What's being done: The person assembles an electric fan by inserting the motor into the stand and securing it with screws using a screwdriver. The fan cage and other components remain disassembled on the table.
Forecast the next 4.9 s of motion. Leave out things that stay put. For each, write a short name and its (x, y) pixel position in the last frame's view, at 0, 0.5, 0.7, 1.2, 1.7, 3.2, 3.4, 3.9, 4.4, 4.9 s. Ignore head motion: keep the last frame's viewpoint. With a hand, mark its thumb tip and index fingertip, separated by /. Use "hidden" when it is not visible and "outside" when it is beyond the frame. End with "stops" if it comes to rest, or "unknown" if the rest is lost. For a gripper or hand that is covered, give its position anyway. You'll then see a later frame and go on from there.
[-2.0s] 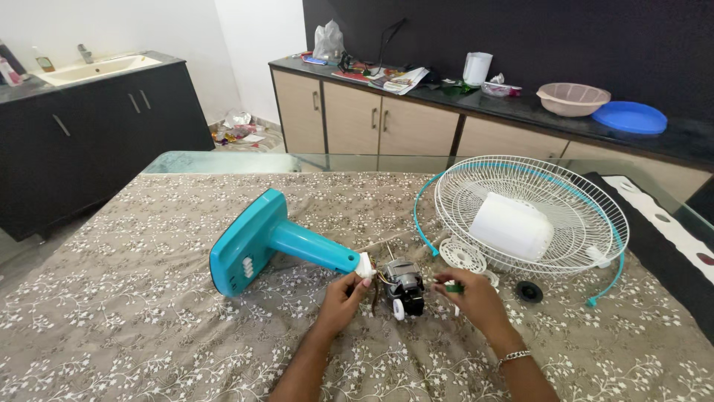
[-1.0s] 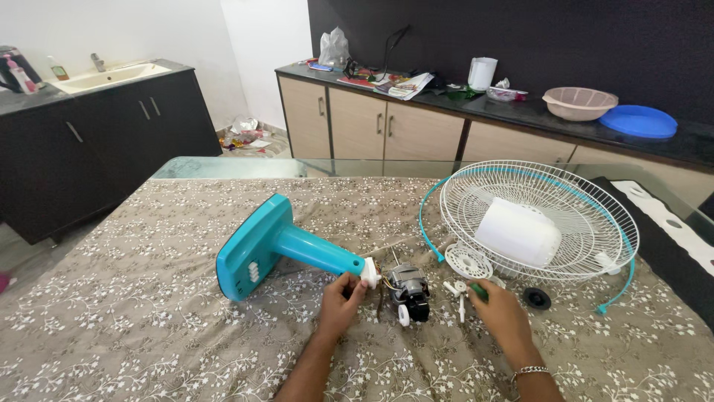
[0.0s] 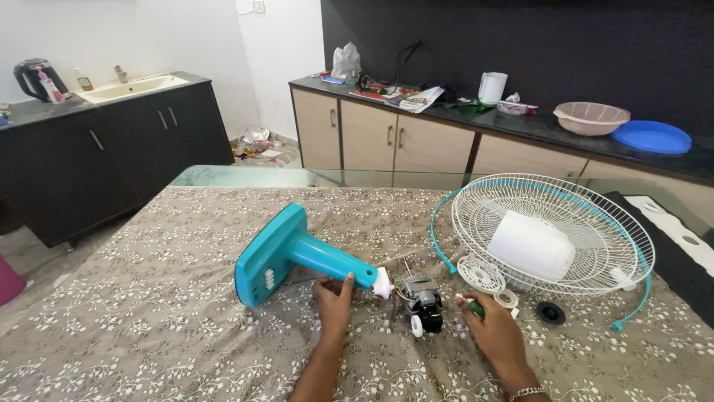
teal fan stand with black base: (296, 252) (290, 252) (282, 254) (296, 267) (308, 271) (306, 279) (307, 281) (297, 301) (326, 306) (336, 314)
grey and black fan motor: (423, 303) (417, 298) (415, 293) (409, 285) (393, 271) (395, 268) (382, 261) (345, 251) (347, 257) (352, 256)
green-handled screwdriver: (474, 307) (428, 299) (429, 295) (422, 286) (405, 263) (418, 270) (406, 261) (367, 244) (370, 248) (400, 289)
left hand: (351, 274)/(330, 274) (337, 257)/(324, 257) (332, 267)/(313, 261) (343, 286)/(333, 278) (354, 294)/(338, 287) (278, 303)/(252, 289) (282, 314)/(254, 303) (296, 338)/(262, 332) (341, 361)/(312, 331) (308, 288)/(297, 249)
right hand: (460, 304)/(464, 301) (404, 317)/(422, 271) (410, 304)/(426, 275) (404, 295)/(420, 270) (389, 275)/(401, 258) (400, 266)/(401, 267) (389, 258)/(392, 263) (352, 244)/(353, 251) (353, 262)/(355, 246) (377, 297)/(390, 299)

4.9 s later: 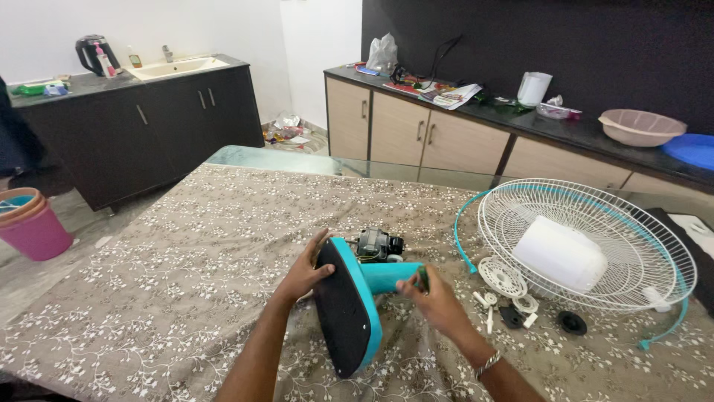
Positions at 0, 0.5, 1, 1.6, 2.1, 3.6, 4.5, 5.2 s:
teal fan stand with black base: (357, 297) (380, 303) (428, 289) (430, 290) (424, 284) (434, 278) stops
grey and black fan motor: (378, 246) (378, 246) (378, 246) (375, 239) (363, 235) stops
green-handled screwdriver: (423, 279) (436, 327) (513, 290) (510, 292) (499, 276) (425, 293) (403, 287) (387, 281)
left hand: (333, 269)/(326, 231) (346, 265)/(345, 256) (362, 271)/(350, 253) (371, 291)/(365, 265) (364, 273)/(358, 255) (392, 260)/(386, 246) (385, 265)/(382, 255) (383, 265)/(384, 258)
right hand: (400, 284)/(412, 288) (394, 329)/(427, 312) (477, 289)/(503, 285) (476, 290)/(501, 289) (467, 277)/(492, 274) (416, 294)/(422, 284) (391, 288)/(397, 278) (376, 302)/(374, 289)

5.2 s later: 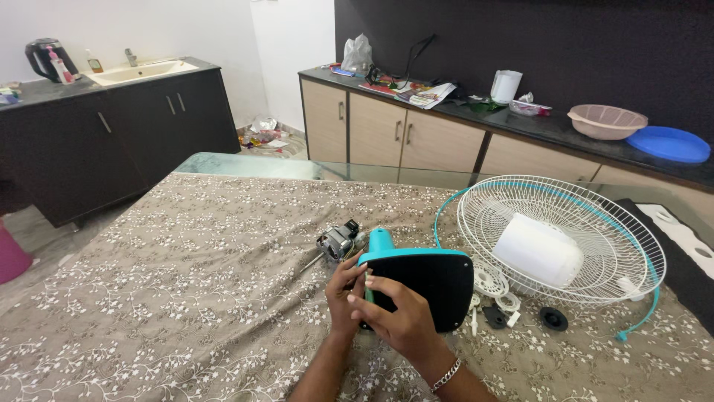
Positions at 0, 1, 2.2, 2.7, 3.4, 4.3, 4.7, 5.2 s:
green-handled screwdriver: (368, 293) (364, 290) (364, 287) (364, 287) (363, 289) (361, 291) (361, 295) (398, 299)
right hand: (358, 315)/(355, 302) (360, 314)/(349, 304) (363, 317)/(352, 306) (364, 321)/(355, 313) (364, 321)/(354, 313) (359, 323)/(346, 317) (360, 322)/(358, 310) (389, 304)/(392, 290)

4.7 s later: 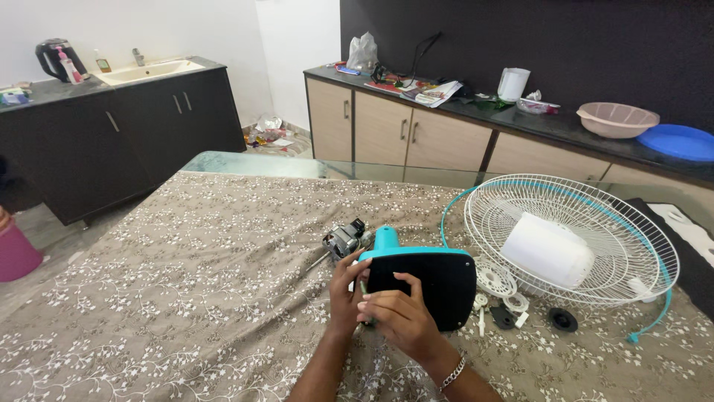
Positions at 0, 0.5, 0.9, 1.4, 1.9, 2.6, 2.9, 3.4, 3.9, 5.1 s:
teal fan stand with black base: (417, 280) (418, 280) (419, 279) (413, 278) (411, 280) (411, 281) (411, 280) (414, 278) (421, 261) (396, 257)
green-handled screwdriver: (365, 293) (403, 297) (401, 319) (407, 315) (464, 312) (483, 335) (484, 336) (495, 308) (472, 298) (470, 309)
left hand: (364, 272)/(368, 258) (372, 265)/(364, 258) (371, 268)/(370, 259) (382, 271)/(376, 267) (442, 322)/(440, 314) (390, 283)/(350, 267) (387, 286)/(357, 268) (386, 289)/(365, 269) (395, 282)/(387, 272) (430, 296)/(421, 284)
right hand: (364, 320)/(362, 308) (394, 302)/(396, 288) (401, 326)/(399, 309) (395, 318)/(399, 308) (451, 311)/(439, 311) (469, 344)/(472, 339) (471, 351)/(476, 345) (478, 307)/(480, 300) (455, 294)/(459, 291) (459, 311)/(457, 304)

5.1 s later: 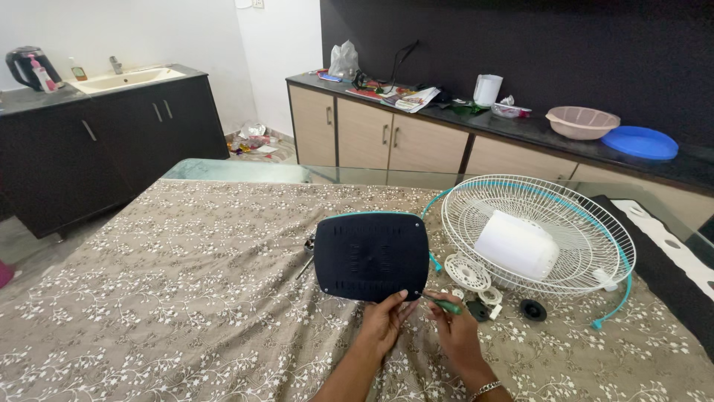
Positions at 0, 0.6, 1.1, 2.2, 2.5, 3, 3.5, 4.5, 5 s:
green-handled screwdriver: (443, 304) (439, 305) (428, 295) (422, 301) (427, 305) (425, 311) (427, 303) (435, 304) (434, 303)
right hand: (433, 307)/(431, 300) (428, 309)/(431, 296) (423, 307)/(431, 290) (423, 321)/(417, 303) (423, 317)/(420, 303) (424, 318)/(420, 298) (422, 314)/(424, 299) (428, 313)/(425, 301) (429, 310)/(430, 298)

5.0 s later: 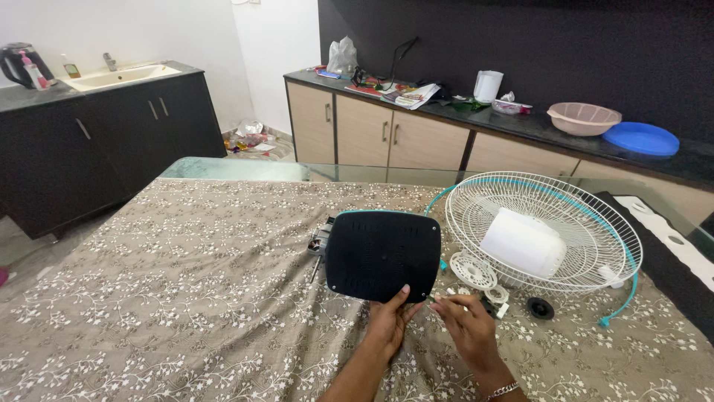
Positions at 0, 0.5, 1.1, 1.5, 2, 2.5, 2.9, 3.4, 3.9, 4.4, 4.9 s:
right hand: (436, 311)/(436, 298) (429, 323)/(424, 310) (436, 320)/(438, 306) (438, 319)/(436, 308) (434, 315)/(432, 302) (434, 315)/(437, 301) (433, 316)/(432, 305) (436, 315)/(438, 300) (435, 318)/(437, 303) (436, 321)/(438, 311) (431, 320)/(432, 311)

